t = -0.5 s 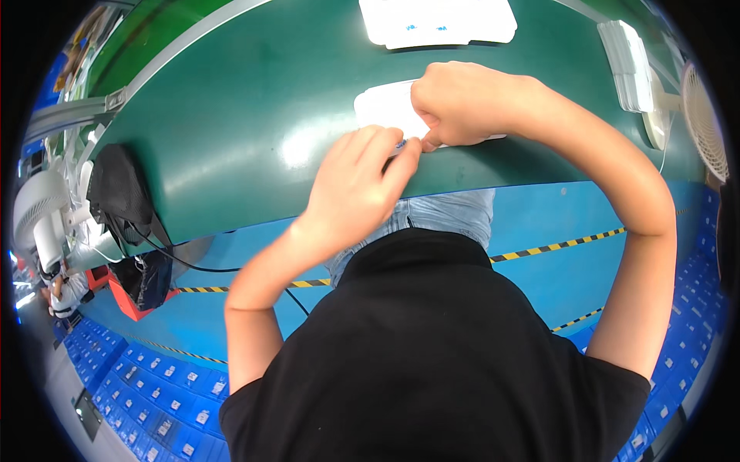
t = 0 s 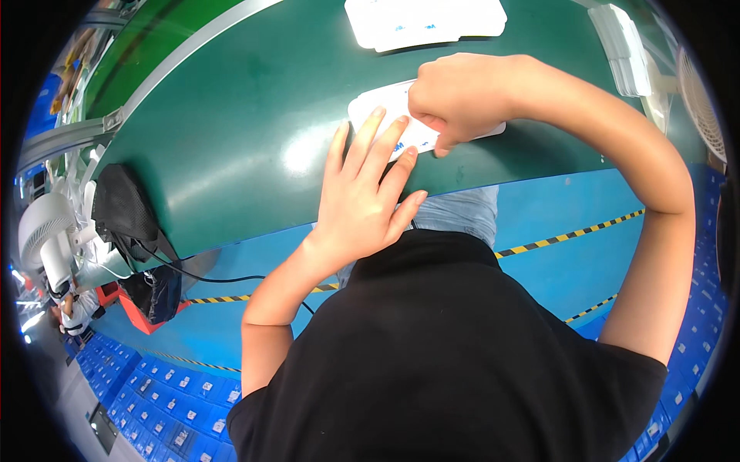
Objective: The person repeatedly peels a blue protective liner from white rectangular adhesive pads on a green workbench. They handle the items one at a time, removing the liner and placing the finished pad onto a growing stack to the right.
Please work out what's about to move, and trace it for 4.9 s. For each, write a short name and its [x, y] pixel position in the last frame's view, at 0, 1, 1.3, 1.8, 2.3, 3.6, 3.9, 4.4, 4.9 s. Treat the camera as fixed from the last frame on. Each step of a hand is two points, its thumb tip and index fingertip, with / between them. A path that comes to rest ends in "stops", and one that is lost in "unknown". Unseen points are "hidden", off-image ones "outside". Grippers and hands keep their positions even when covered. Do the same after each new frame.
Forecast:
white rectangular adhesive pad: [425, 115] [423, 120] [424, 123] [422, 123] [420, 124] [422, 121] [421, 116] [414, 101] [394, 32]
left hand: [415, 194]/[409, 155] [418, 178]/[423, 152] [394, 188]/[409, 160] [382, 187]/[398, 160] [384, 194]/[389, 162] [423, 206]/[405, 156] [416, 199]/[406, 156] [341, 97]/[306, 38] [333, 49]/[355, 42]
right hand: [444, 151]/[455, 121] [452, 142]/[452, 115] [452, 141]/[457, 114] [464, 142]/[466, 110] [459, 147]/[462, 112] [448, 151]/[445, 112] [452, 153]/[466, 119] [432, 66]/[439, 61] outside

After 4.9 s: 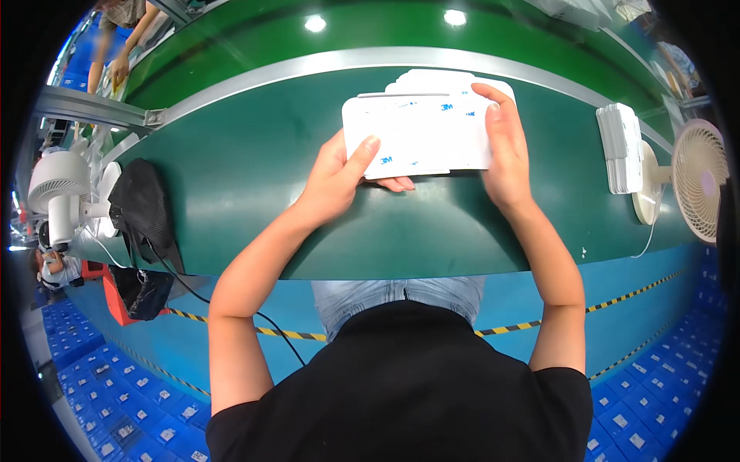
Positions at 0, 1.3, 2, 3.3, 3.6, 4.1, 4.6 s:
white rectangular adhesive pad: [423, 135] [410, 142] [647, 154] [623, 135] [631, 146] stops
white rectangular adhesive pad: [442, 114] [442, 114] [442, 114] [442, 114] [442, 114] [442, 123] [437, 135]
left hand: [370, 134]/[388, 129] [354, 138]/[363, 118] [373, 163]/[381, 139] [377, 164]/[386, 145] [379, 160]/[388, 142] [376, 145]/[375, 125] [382, 140]/[376, 129]
right hand: [488, 106]/[475, 86] [470, 134]/[473, 92] [651, 187]/[662, 184] [628, 165]/[623, 143] [587, 130]/[591, 112] [446, 162]/[452, 106] [463, 147]/[472, 101]

